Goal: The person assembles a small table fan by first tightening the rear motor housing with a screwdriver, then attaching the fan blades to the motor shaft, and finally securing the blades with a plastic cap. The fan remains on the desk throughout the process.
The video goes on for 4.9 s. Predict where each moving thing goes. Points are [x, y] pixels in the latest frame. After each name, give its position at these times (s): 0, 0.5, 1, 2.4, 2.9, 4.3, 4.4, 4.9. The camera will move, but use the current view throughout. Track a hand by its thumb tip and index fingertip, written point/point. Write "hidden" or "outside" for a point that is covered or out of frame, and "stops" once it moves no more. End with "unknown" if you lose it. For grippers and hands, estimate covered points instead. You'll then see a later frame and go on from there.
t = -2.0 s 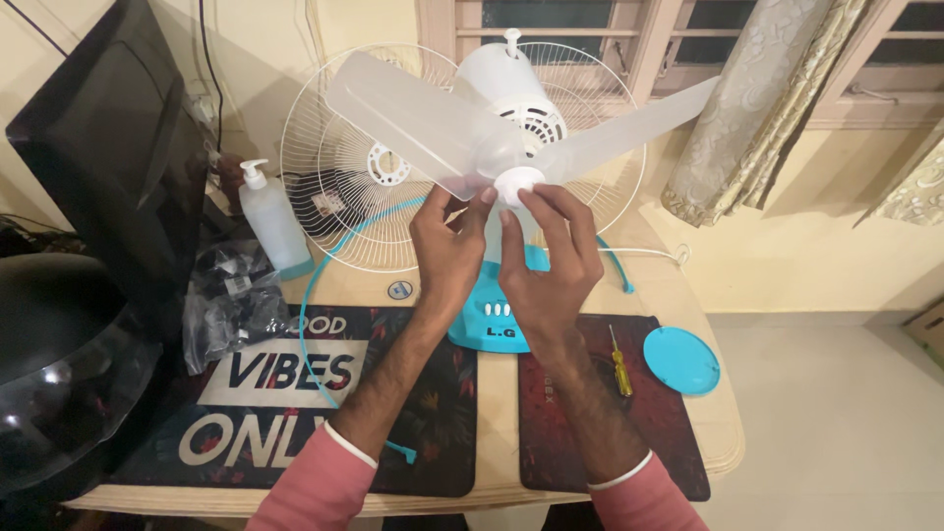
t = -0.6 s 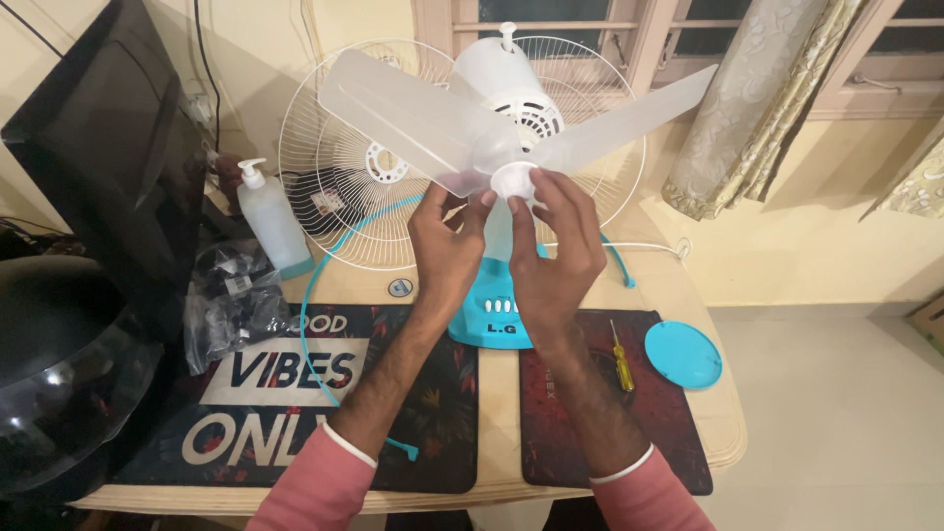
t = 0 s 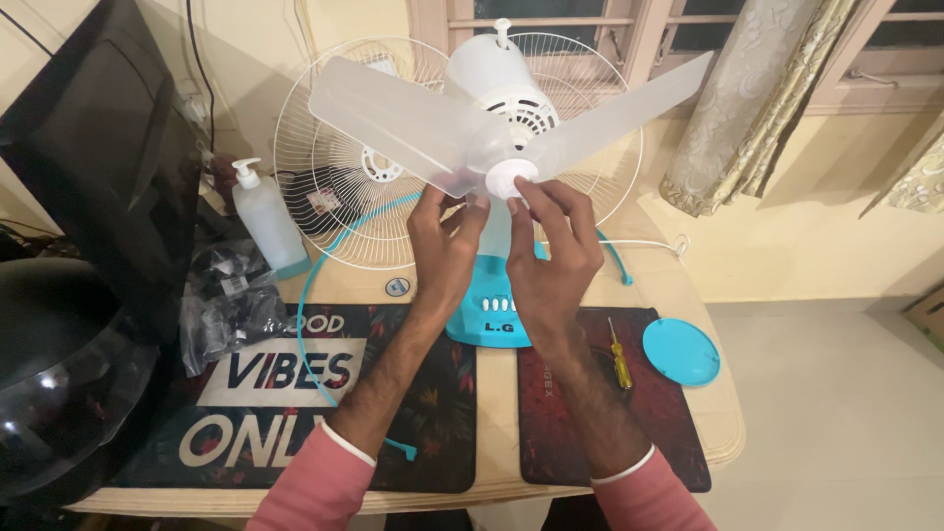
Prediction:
left hand: [483, 198]/[476, 175] [480, 179]/[477, 173] [485, 193]/[476, 173] [480, 183]/[463, 160] [488, 198]/[464, 161] [479, 188]/[463, 163] [481, 190]/[465, 160] [487, 198]/[465, 161]

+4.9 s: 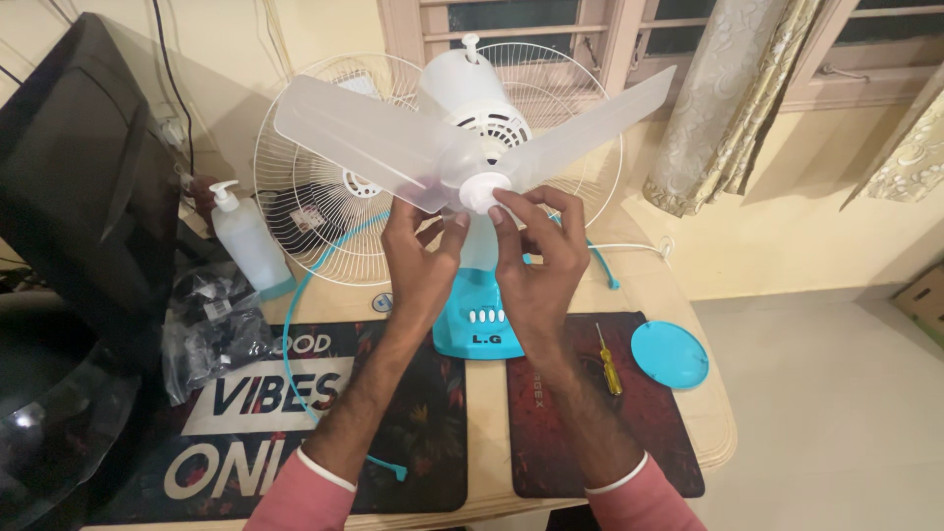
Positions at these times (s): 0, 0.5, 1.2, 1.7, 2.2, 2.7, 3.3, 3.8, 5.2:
translucent three-blade fan propeller: [472, 164] [474, 165] [473, 166] [475, 166] [475, 166] [477, 165] [475, 165] [477, 166] [494, 171]
left hand: [464, 213]/[440, 177] [457, 190]/[448, 181] [463, 191]/[451, 184] [464, 195]/[452, 188] [463, 197]/[450, 191] [463, 204]/[453, 188] [452, 207]/[448, 189] [442, 204]/[444, 191] [441, 174]/[460, 151]
right hand: [497, 212]/[500, 190] [502, 209]/[488, 190] [515, 225]/[480, 193] [507, 216]/[490, 192] [499, 205]/[480, 221] [493, 195]/[489, 218] [473, 204]/[501, 216] [471, 212]/[501, 213] [478, 218]/[496, 207]

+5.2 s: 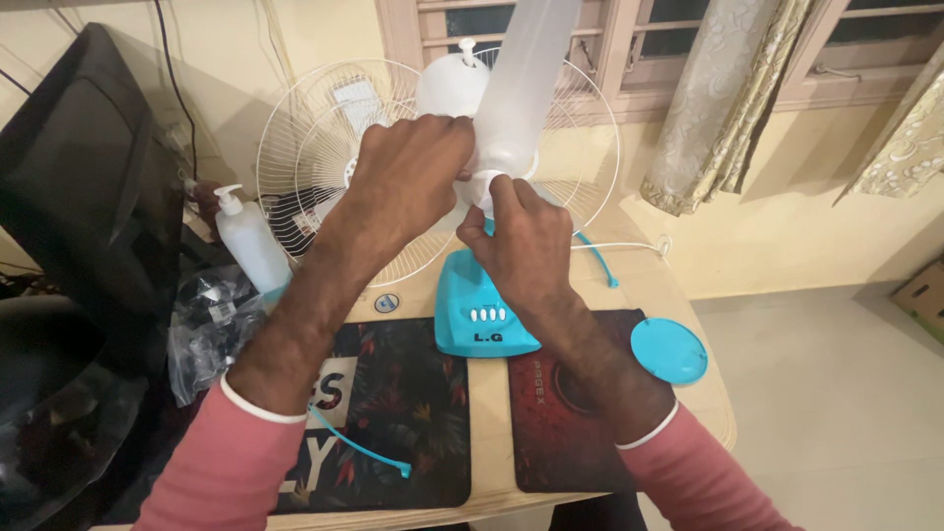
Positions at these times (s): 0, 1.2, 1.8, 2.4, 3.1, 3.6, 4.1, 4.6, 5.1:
translucent three-blade fan propeller: [491, 165] [488, 161] [472, 166] [471, 165] [472, 168] [470, 166] [475, 165] stops
left hand: [439, 169]/[457, 146] [465, 164]/[471, 144] [422, 135]/[389, 102] [391, 196]/[368, 181] [389, 181]/[365, 162] [398, 146]/[373, 119] [423, 123]/[403, 84] [437, 109]/[429, 67] [455, 123]/[418, 79]

